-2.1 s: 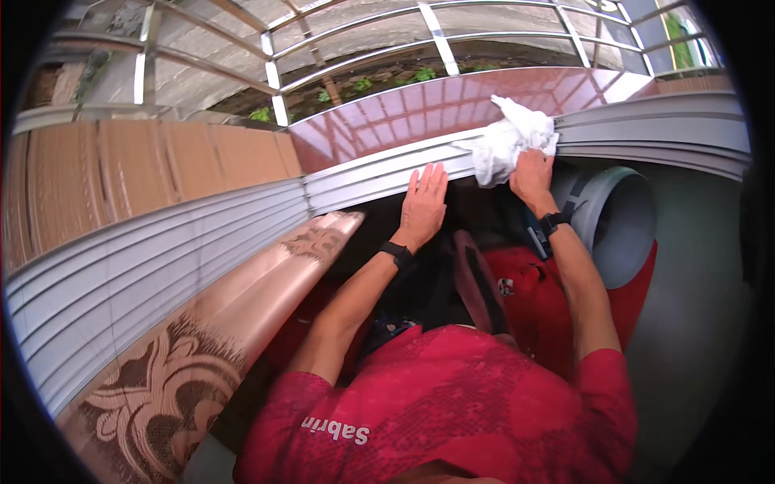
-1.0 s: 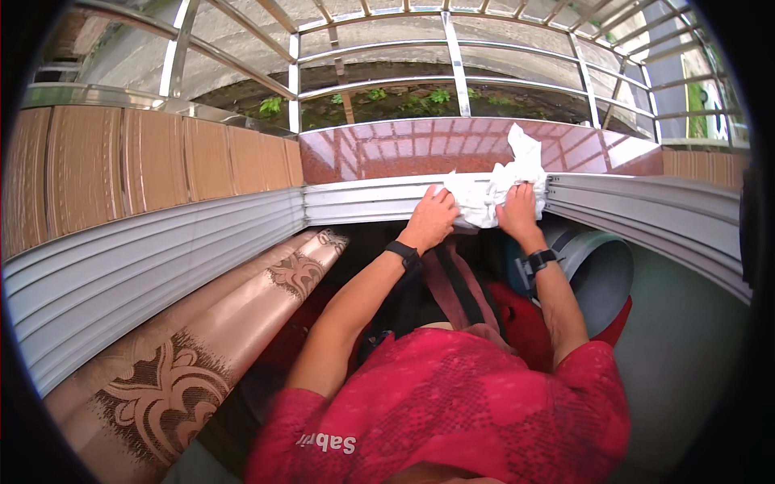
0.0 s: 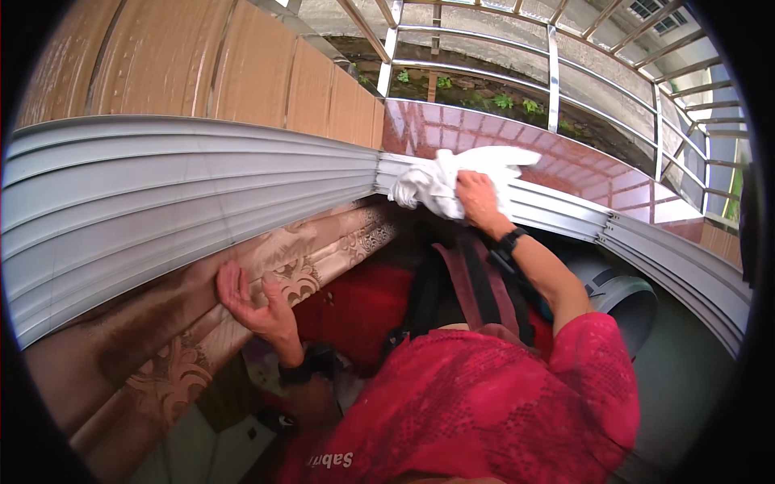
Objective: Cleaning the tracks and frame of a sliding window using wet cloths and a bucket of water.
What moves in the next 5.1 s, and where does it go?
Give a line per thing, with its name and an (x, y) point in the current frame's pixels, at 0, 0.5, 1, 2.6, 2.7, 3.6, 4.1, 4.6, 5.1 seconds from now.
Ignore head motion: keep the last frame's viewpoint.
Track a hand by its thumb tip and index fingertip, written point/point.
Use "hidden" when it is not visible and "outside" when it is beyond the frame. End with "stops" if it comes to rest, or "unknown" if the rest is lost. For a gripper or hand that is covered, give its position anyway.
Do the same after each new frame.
white cloth: (451, 179) (424, 177) (478, 158) (486, 165) (483, 166) (510, 169) (476, 173) (517, 172) (507, 179)
left hand: (263, 275)/(226, 267) (233, 231)/(162, 221) (235, 190)/(181, 197) (250, 186)/(175, 212) (253, 183)/(172, 214) (255, 185)/(166, 212) (257, 176)/(162, 214) (261, 174)/(161, 210) (255, 184)/(163, 217)
right hand: (461, 197)/(457, 189) (459, 191)/(453, 184) (467, 187)/(457, 179) (450, 190)/(446, 180) (436, 180)/(429, 170) (469, 188)/(466, 183) (430, 210)/(421, 189) (505, 191)/(496, 188) (516, 195)/(506, 169)

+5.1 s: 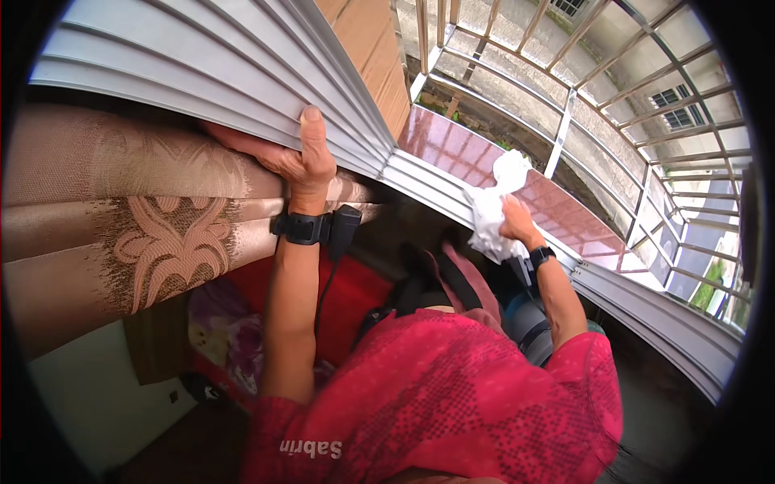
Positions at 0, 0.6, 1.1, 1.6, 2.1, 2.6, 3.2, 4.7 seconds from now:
white cloth: (495, 208) (393, 174) (414, 183) (510, 236) (555, 271) (551, 247) (505, 228) (470, 210)
left hand: (323, 110)/(208, 107) (322, 111)/(211, 105) (322, 105)/(210, 98) (322, 102)/(208, 91) (326, 101)/(208, 93) (330, 103)/(210, 96) (317, 102)/(204, 95) (433, 192)/(433, 186)
right hand: (500, 224)/(497, 199) (403, 197)/(396, 188) (419, 217)/(420, 199) (513, 268)/(514, 252) (558, 281)/(558, 278) (560, 249)/(568, 238) (515, 245)/(514, 230) (537, 270)/(542, 269)

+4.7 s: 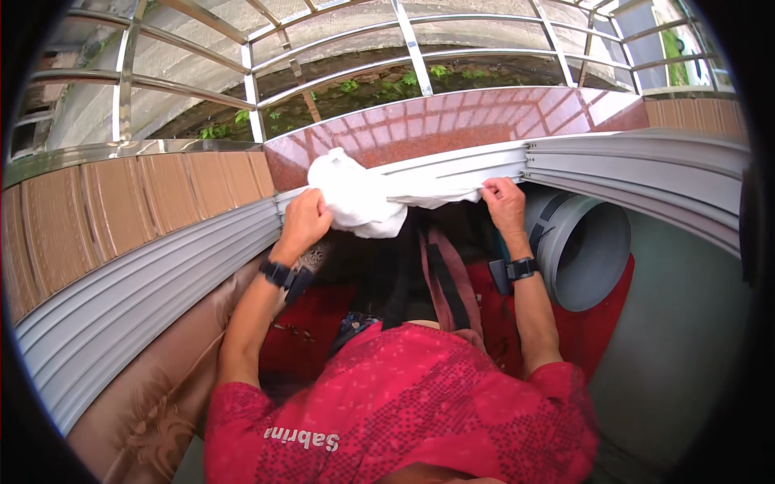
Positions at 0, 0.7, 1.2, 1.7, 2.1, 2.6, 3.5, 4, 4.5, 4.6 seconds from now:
white cloth: (369, 196) (391, 177) (365, 189) (433, 165) (347, 185) (415, 171) (347, 189) (307, 200) (410, 173) (441, 165)
left hand: (325, 210)/(320, 206) (398, 193)/(398, 184) (357, 200)/(359, 192) (487, 170)/(489, 167) (345, 201)/(346, 194) (480, 162)/(480, 157) (341, 190)/(340, 180) (303, 203)/(298, 192) (421, 165)/(425, 160) (415, 138)/(419, 134)
right hand: (485, 187)/(489, 184) (463, 174)/(458, 169) (420, 184)/(415, 180) (509, 161)/(510, 158) (400, 191)/(396, 184) (505, 152)/(502, 148) (375, 180)/(369, 173) (326, 199)/(323, 193) (465, 159)/(463, 155) (487, 137)/(487, 130)

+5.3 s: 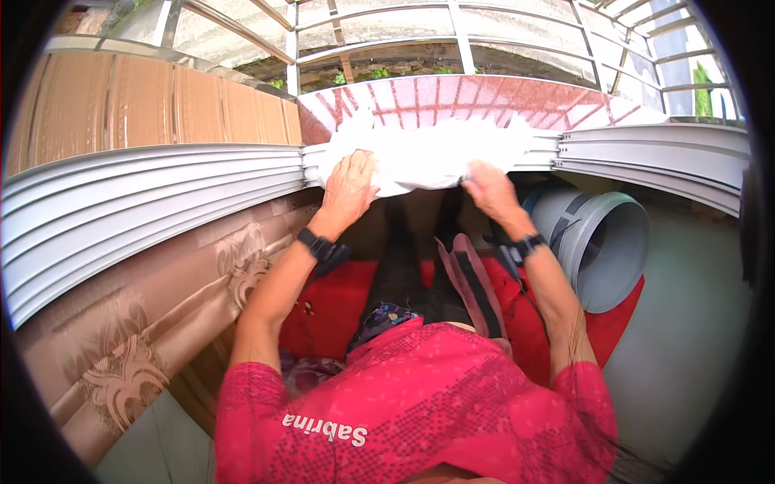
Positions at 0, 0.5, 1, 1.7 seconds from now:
white cloth: (418, 154) (381, 155) (507, 149) (358, 160)
left hand: (376, 189)/(372, 170) (350, 183)/(354, 171) (485, 184)/(488, 177) (327, 200)/(333, 189)
right hand: (468, 180)/(471, 164) (417, 179)/(410, 172) (529, 188)/(530, 173) (369, 195)/(370, 187)

